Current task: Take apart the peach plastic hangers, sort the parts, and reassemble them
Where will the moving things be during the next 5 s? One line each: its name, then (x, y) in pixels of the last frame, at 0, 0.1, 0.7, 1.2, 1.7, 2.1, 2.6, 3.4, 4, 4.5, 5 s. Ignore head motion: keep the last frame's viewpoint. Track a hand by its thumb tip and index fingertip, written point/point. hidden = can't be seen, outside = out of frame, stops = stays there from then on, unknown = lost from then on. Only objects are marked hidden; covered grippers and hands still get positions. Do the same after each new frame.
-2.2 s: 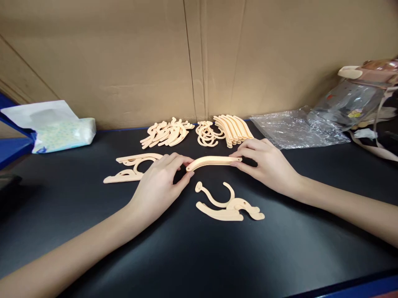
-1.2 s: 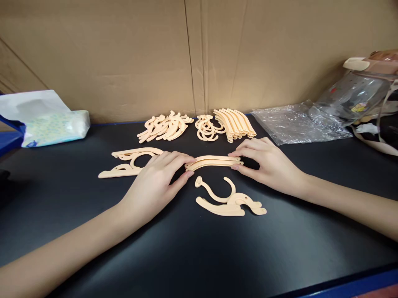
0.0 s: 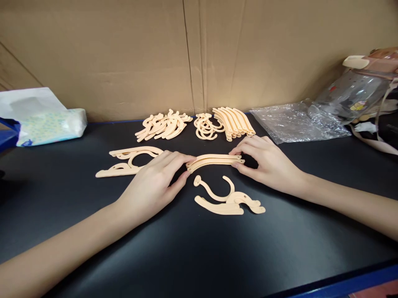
peach curved hanger arm: (214, 161) (214, 161) (215, 162) (215, 162) (219, 162) (219, 162) (219, 162) (213, 165) (172, 194) (194, 199) (190, 206)
peach hanger hook: (218, 198) (218, 198) (218, 198) (215, 212) (217, 161) (229, 170) (227, 174) (239, 143) (240, 143) (231, 146) (219, 154)
peach notched hanger end piece: (231, 208) (231, 208) (231, 208) (229, 218) (229, 231) stops
left hand: (191, 172)/(195, 163) (191, 172)/(196, 163) (194, 186)/(208, 179) (198, 188)/(204, 190) (200, 174)/(198, 168) (214, 200)/(215, 193) (211, 197)/(218, 198) (191, 172)/(188, 173) (181, 150)/(187, 154) (200, 186)/(208, 178) (205, 199)/(185, 210)
right hand: (236, 162)/(233, 159) (236, 162)/(233, 159) (234, 161)/(231, 158) (234, 163)/(230, 161) (239, 173)/(225, 165) (228, 206)/(211, 181) (226, 200)/(217, 196) (231, 170)/(231, 167) (231, 171)/(230, 169) (228, 174)/(216, 165) (228, 176)/(221, 174)

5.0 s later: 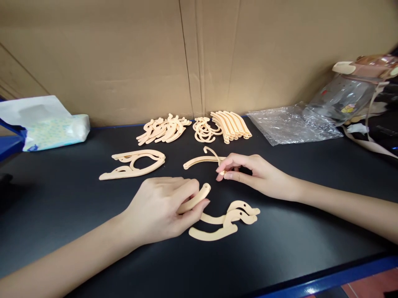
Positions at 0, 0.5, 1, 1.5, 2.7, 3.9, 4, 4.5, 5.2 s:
peach curved hanger arm: (188, 204) (198, 190) (195, 190) (193, 191) (193, 189) (166, 189) (166, 192) (164, 198) (167, 202)
peach curved hanger arm: (210, 159) (210, 159) (210, 159) (210, 159) (210, 159) (219, 167) (219, 173) (219, 179) (220, 181)
peach hanger hook: (216, 156) (212, 164) (218, 166) (224, 159) (228, 158) (194, 150) (195, 152) (199, 158) (204, 164)
left hand: (203, 199)/(185, 209) (208, 193)/(202, 195) (210, 197)/(206, 198) (212, 198)/(211, 190) (210, 194)/(213, 187) (190, 167)/(187, 179) (192, 169)/(188, 182) (192, 177)/(191, 188) (198, 185)/(201, 189)
right hand: (225, 176)/(219, 175) (221, 187)/(220, 184) (220, 194)/(217, 191) (222, 190)/(224, 187) (220, 193)/(229, 188) (228, 168)/(229, 168) (226, 174)/(227, 172) (226, 180)/(224, 175) (227, 181)/(229, 176)

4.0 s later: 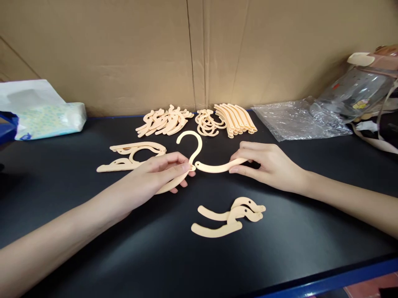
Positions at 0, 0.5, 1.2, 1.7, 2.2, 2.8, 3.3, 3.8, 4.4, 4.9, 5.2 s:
peach curved hanger arm: (168, 186) (166, 193) (168, 197) (176, 193) (176, 189) (175, 187) (175, 187) (187, 167) (203, 171) (211, 172) (215, 172)
peach curved hanger arm: (223, 168) (223, 175) (224, 176) (225, 176) (225, 175) (225, 173) (225, 174) (234, 146) (247, 161) (251, 159) (254, 161)
peach hanger hook: (199, 145) (203, 152) (208, 159) (207, 152) (204, 151) (203, 148) (206, 149) (206, 125) (223, 137) (229, 140) (232, 144)
left hand: (195, 163)/(190, 176) (195, 171)/(193, 183) (201, 180)/(204, 184) (200, 179)/(199, 184) (201, 174)/(201, 177) (202, 171)/(200, 174) (204, 172)/(202, 174) (199, 171)/(201, 161) (200, 176)/(206, 169) (197, 180)/(207, 172) (192, 177)/(208, 171)
right hand: (231, 169)/(231, 167) (230, 176)/(227, 170) (231, 176)/(233, 171) (231, 176)/(234, 171) (231, 177)/(235, 174) (229, 174)/(235, 174) (229, 176)/(236, 176) (237, 146)/(242, 151) (232, 162)/(241, 162) (240, 158)/(248, 155) (238, 156)/(249, 156)

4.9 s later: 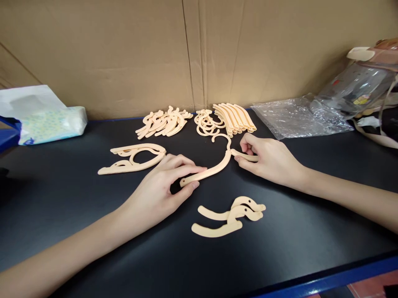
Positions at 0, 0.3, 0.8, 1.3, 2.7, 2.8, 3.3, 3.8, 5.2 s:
peach curved hanger arm: (210, 172) (214, 172) (224, 179) (223, 179) stops
peach curved hanger arm: (251, 158) (254, 160) (273, 159) (272, 159) (276, 159) (276, 159) (276, 159) (274, 160) (271, 160)
peach hanger hook: (228, 140) (231, 144) (238, 148) (237, 147) (239, 147) (239, 147) (239, 147) (234, 145) (248, 134)
peach notched hanger end piece: (231, 226) (231, 226) (231, 226) (231, 226) (207, 172) (206, 172) (213, 192) (185, 169) (185, 185)
left hand: (196, 180)/(207, 172) (191, 178)/(207, 171) (202, 190)/(217, 178) (218, 239)/(211, 228) (192, 164)/(194, 169) (192, 164)/(192, 172) (213, 198)/(201, 200) (185, 172)/(178, 187) (202, 190)/(180, 192)
right hand: (239, 158)/(248, 155) (238, 156)/(249, 155) (243, 154)/(249, 168) (244, 161)/(243, 171) (232, 172)/(228, 167) (229, 174)/(227, 170) (222, 194)/(230, 192) (234, 187)/(231, 177) (234, 184)/(239, 183)

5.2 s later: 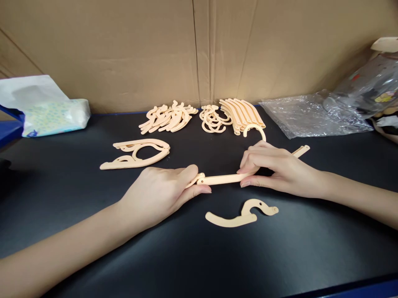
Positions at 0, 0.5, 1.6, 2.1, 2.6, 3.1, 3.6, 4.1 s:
peach curved hanger arm: (227, 179) (226, 180) (228, 180) (223, 176) (216, 181) (210, 173) (204, 171) (194, 149)
peach curved hanger arm: (287, 160) (288, 159) (288, 159) (285, 157) (268, 161) (263, 163) (246, 175) (233, 171)
peach hanger hook: (260, 130) (259, 134) (259, 137) (251, 139) (240, 139) (228, 151) (220, 157) (214, 159)
peach notched hanger end piece: (190, 183) (189, 185) (172, 178) (202, 158) (202, 171) (199, 159) (197, 147) (203, 145)
peach notched hanger end piece: (245, 218) (245, 218) (245, 218) (245, 218) (245, 218) (245, 218) (245, 218) (246, 226)
left hand: (208, 190)/(184, 191) (209, 189)/(182, 188) (195, 185)/(191, 185) (188, 174)/(204, 177) (201, 187)/(203, 183) (193, 174)/(209, 173) (204, 183)/(215, 163) (201, 179)/(199, 182)
right hand: (242, 184)/(247, 183) (243, 186)/(245, 184) (241, 186)/(246, 182) (241, 182)/(243, 177) (241, 172)/(240, 168) (240, 176)/(238, 170) (245, 193)/(226, 181) (252, 219)/(248, 221)

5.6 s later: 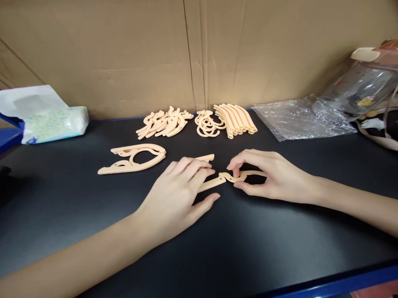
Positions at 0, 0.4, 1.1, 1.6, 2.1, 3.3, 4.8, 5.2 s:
peach curved hanger arm: (196, 160) (185, 161) (185, 158) (183, 156) (181, 155) (187, 163) (184, 161) (183, 161)
peach curved hanger arm: (202, 186) (207, 184) (206, 184) (203, 187) (205, 188) (214, 206) (217, 212) (217, 210)
peach hanger hook: hidden hidden hidden (191, 163) (192, 159) (202, 175) stops
peach notched hanger end piece: hidden (198, 161) (196, 160) (195, 155) (194, 155) (195, 158) hidden hidden
peach notched hanger end piece: (245, 174) (247, 174) (248, 179) (249, 185) (245, 193) (227, 183) (220, 193) (218, 199)
left hand: (216, 190)/(214, 174) (217, 183)/(218, 187) (221, 185)/(224, 181) (222, 186)/(221, 190) (225, 191)/(222, 180) (194, 160)/(191, 161) (184, 162)/(199, 158) (186, 161)/(198, 158)
right hand: (238, 183)/(231, 175) (240, 186)/(234, 173) (240, 189)/(239, 187) (243, 194)/(243, 200) (241, 197)/(244, 200) (249, 189)/(239, 204) (246, 210)/(232, 215) (248, 210)/(229, 221)

